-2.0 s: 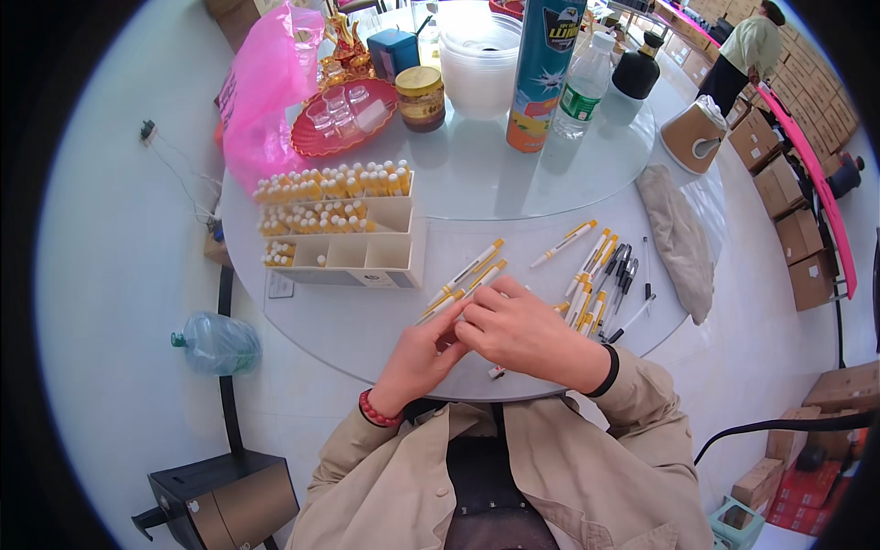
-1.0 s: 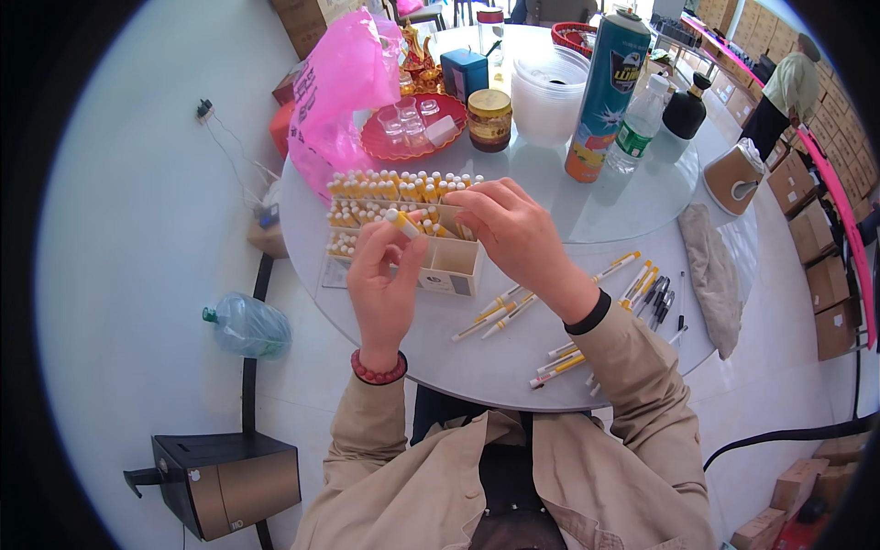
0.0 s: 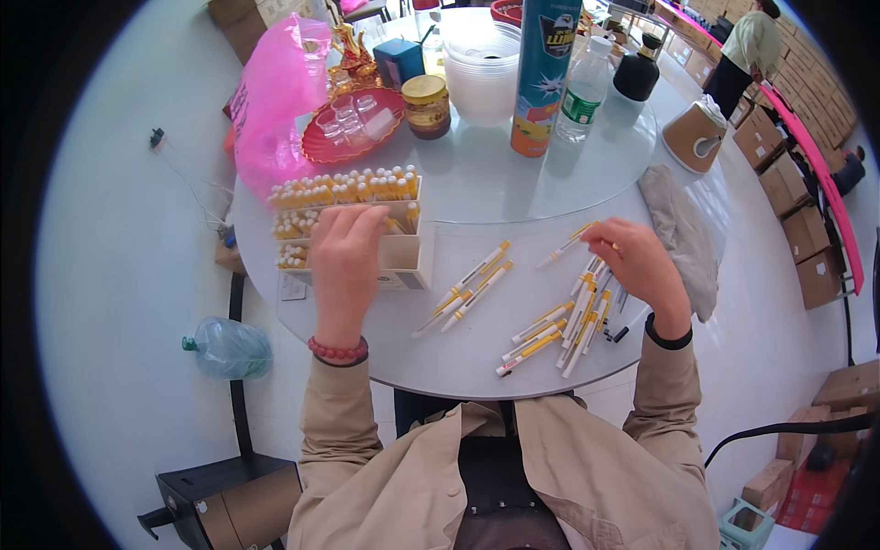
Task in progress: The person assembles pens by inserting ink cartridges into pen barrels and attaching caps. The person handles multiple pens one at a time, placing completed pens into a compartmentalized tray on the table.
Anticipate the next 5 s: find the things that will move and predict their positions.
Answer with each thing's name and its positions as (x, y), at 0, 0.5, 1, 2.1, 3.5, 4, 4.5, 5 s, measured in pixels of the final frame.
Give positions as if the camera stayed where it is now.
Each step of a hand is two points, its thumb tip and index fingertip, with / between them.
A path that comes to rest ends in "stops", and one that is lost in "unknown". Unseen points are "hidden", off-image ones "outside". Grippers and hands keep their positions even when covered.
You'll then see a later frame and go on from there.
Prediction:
yellow and white pen: (579, 311) (571, 315) (549, 307) (450, 170) hidden hidden hidden hidden
yellow and white pen: (540, 324) (540, 324) (521, 315) (336, 204) hidden hidden hidden hidden
yellow and white pen: hidden hidden (521, 290) (521, 290) (521, 290) (518, 297) (504, 255) (441, 196)
pair of yellow and white pens: hidden hidden hidden (501, 323) (501, 323) (517, 316) (512, 329) (411, 284)
left hand: (380, 226)/(382, 207) (414, 244)/(414, 229) (518, 354)/(508, 335) (354, 210)/(321, 178) (408, 256)/(410, 242) (508, 339)/(510, 313) (497, 346)/(500, 329) (431, 299)/(421, 279)
right hand: (595, 246)/(587, 237) (591, 310)/(573, 300) (573, 295)/(566, 284) (482, 189)/(476, 151) (530, 251)/(524, 247) (549, 283)/(545, 284) (541, 253)/(534, 245) (457, 196)/(453, 176)

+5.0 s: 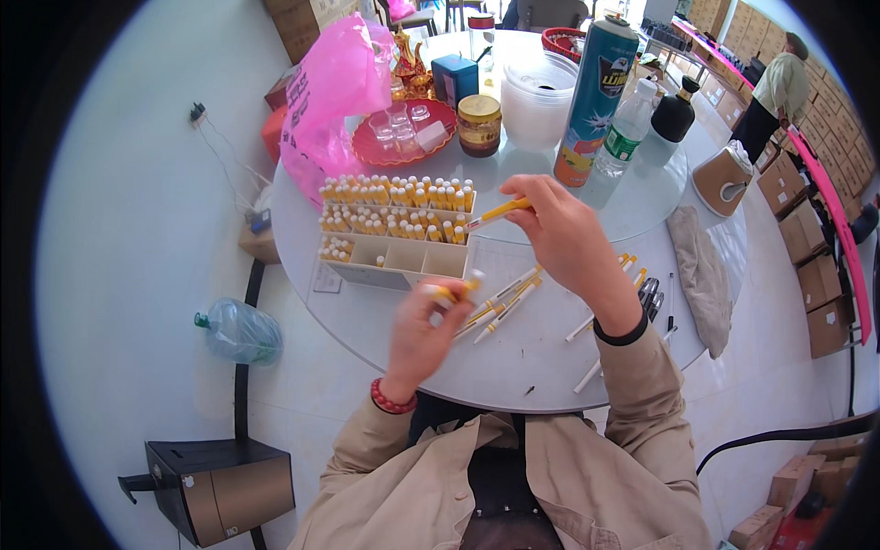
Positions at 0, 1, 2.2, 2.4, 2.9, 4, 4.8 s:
yellow and white pen: (499, 212) (479, 209) (464, 223) (457, 233) hidden hidden hidden
pair of yellow and white pens: (455, 290) (398, 248) (425, 209) (437, 221) hidden hidden hidden
yellow and white pen: (582, 326) (582, 326) (582, 326) (582, 326) (582, 326) (535, 283) (462, 205)
left hand: (469, 308)/(462, 287) (425, 241)/(416, 224) (428, 219)/(415, 184) (435, 228)/(428, 195) (449, 252)/(454, 225) (477, 296)/(478, 284) (454, 270)/(457, 253)
right hand: (510, 214)/(509, 195) (477, 209)/(479, 181) (476, 222)/(471, 217) (471, 229)/(465, 225) (508, 201)/(504, 195) (565, 288)/(558, 280) (479, 200)/(485, 172)

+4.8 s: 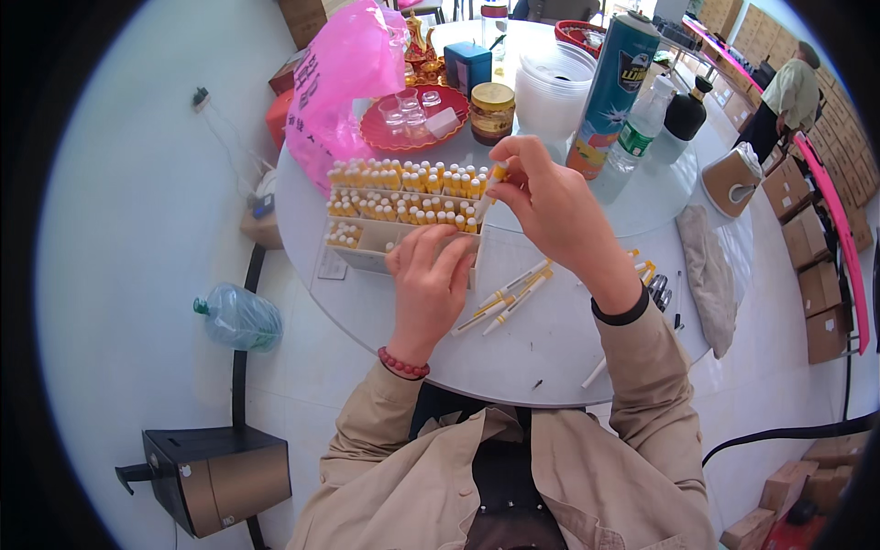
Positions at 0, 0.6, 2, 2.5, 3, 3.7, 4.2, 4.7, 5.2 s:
yellow and white pen: (490, 192) (477, 194) (497, 196) (491, 177) (494, 180) (482, 180) (482, 176) (474, 186) (469, 210)
left hand: (465, 259)/(468, 242) (462, 260)/(467, 243) (452, 237)/(444, 197) (457, 234)/(462, 211) (458, 234)/(461, 214) (458, 234)/(461, 213) (459, 235)/(462, 212) (452, 235)/(458, 211) (387, 244)/(385, 218)
right hand: (496, 188)/(503, 160) (486, 190)/(476, 176) (507, 193)/(510, 169) (496, 182)/(495, 158) (499, 186)/(494, 166) (495, 185)/(481, 170) (486, 181)/(479, 156) (479, 187)/(468, 165) (479, 210)/(474, 182)

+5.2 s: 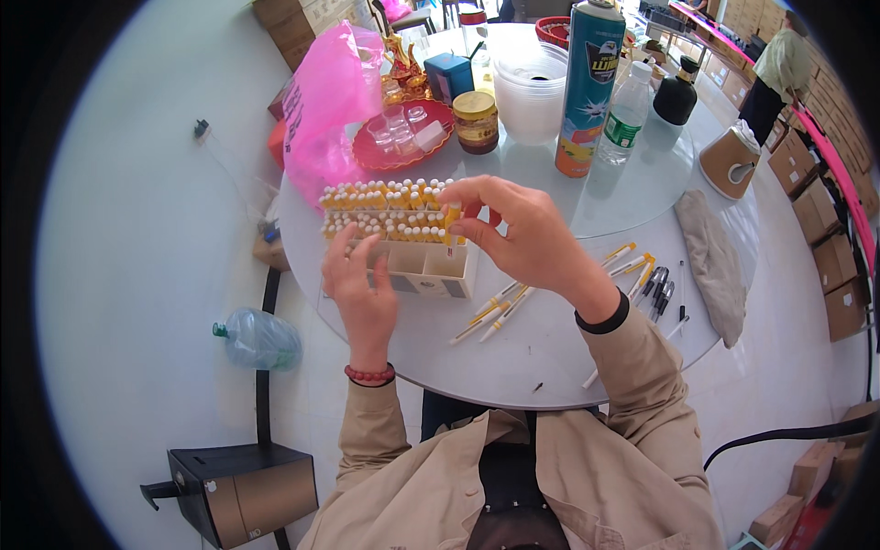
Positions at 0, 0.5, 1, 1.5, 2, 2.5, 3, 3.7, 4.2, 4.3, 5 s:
yellow and white pen: (451, 223) (374, 237) (366, 247) (371, 251) stops
yellow and white pen: (591, 378) (591, 378) (591, 378) (591, 378) (591, 378) (613, 351) (590, 344) (535, 328) (339, 276) (328, 259) hidden
yellow and white pen: hidden hidden hidden hidden (625, 344) (625, 344) (625, 344) (623, 334) (605, 331) (593, 323) (469, 326)
yellow and white pen with red label: hidden hidden hidden hidden hidden hidden hidden (614, 354) (616, 359) (605, 354) (502, 357)
yellow and white pen with black cap: hidden (632, 294) (632, 294) (632, 294) (632, 294) (634, 283) (623, 286) (613, 278) stops
left hand: (382, 261)/(377, 237) (379, 270)/(372, 261) (378, 266)/(359, 249) (361, 268)/(360, 249) (354, 276)/(352, 253) (601, 377)/(604, 342) (578, 362)/(584, 332) (536, 347)/(536, 331) (354, 280)/(313, 249) (343, 261)/(304, 233) (451, 321)/(449, 288)
right hand: (455, 223)/(446, 196) (366, 244)/(366, 224) (360, 246)/(359, 226) (373, 247)/(373, 234) (644, 271)/(628, 266) (650, 279)/(637, 273) (648, 279)/(650, 270) (614, 368)/(626, 361) (613, 371)/(625, 366) (601, 366)/(614, 360) (503, 368)/(515, 357)

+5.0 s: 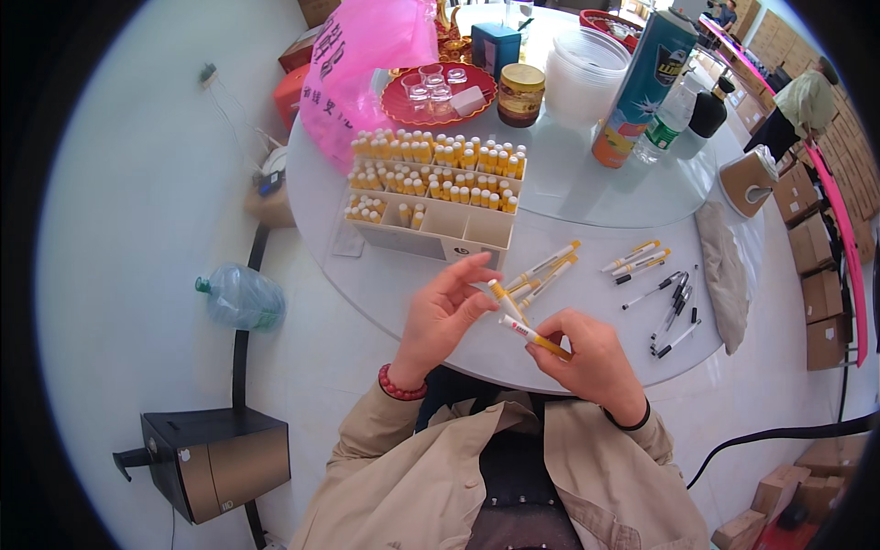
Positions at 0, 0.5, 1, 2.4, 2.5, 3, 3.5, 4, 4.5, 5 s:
yellow and white pen: (506, 301) (373, 214) (402, 211) hidden hidden hidden hidden hidden hidden hidden
yellow and white pen with red label: (533, 337) (519, 338) (524, 340) (405, 215) hidden hidden hidden hidden hidden hidden
yellow and white pen: hidden hidden hidden hidden hidden (518, 291) (515, 291) (426, 269) (427, 175) hidden
left hand: (484, 294)/(485, 259) (351, 212)/(339, 203) (412, 217)/(402, 197) (390, 222)/(400, 204) (388, 224)/(396, 202) (501, 312)/(501, 303) (494, 309)/(496, 298) (426, 291)/(431, 263) (402, 220)/(393, 195) (400, 223)/(394, 208)
right hand: (532, 348)/(547, 339) (516, 349)/(525, 335) (521, 350)/(525, 336) (425, 211)/(411, 201) (418, 208)/(404, 198) outside/(568, 549) (627, 543)/outside (486, 273)/(475, 248) (422, 175)/(430, 145) (404, 206)/(405, 194)

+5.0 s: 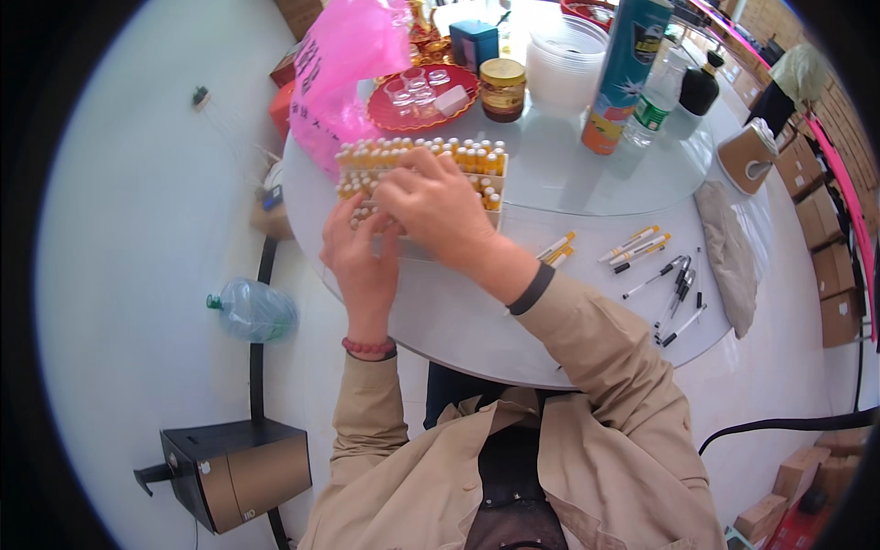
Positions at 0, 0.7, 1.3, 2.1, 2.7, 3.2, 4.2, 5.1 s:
yellow and white pen with black cap: (638, 258) (638, 258) (638, 258) (638, 258) hidden hidden (577, 299) (569, 288)
left hand: (391, 229)/(384, 215) (519, 307)/(522, 276) (509, 301)/(522, 274) (444, 385)/(448, 371) (525, 301)/(531, 276) (528, 278)/(527, 270) (563, 271)/(577, 269) (556, 263)/(572, 256)
right hand: (391, 213)/(391, 201) (626, 211)/(625, 198) (585, 364)/(614, 307) (395, 417)/(382, 384) (620, 270)/(621, 261) (614, 254)/(611, 246) (576, 315)/(570, 307) (684, 313)/(699, 309)

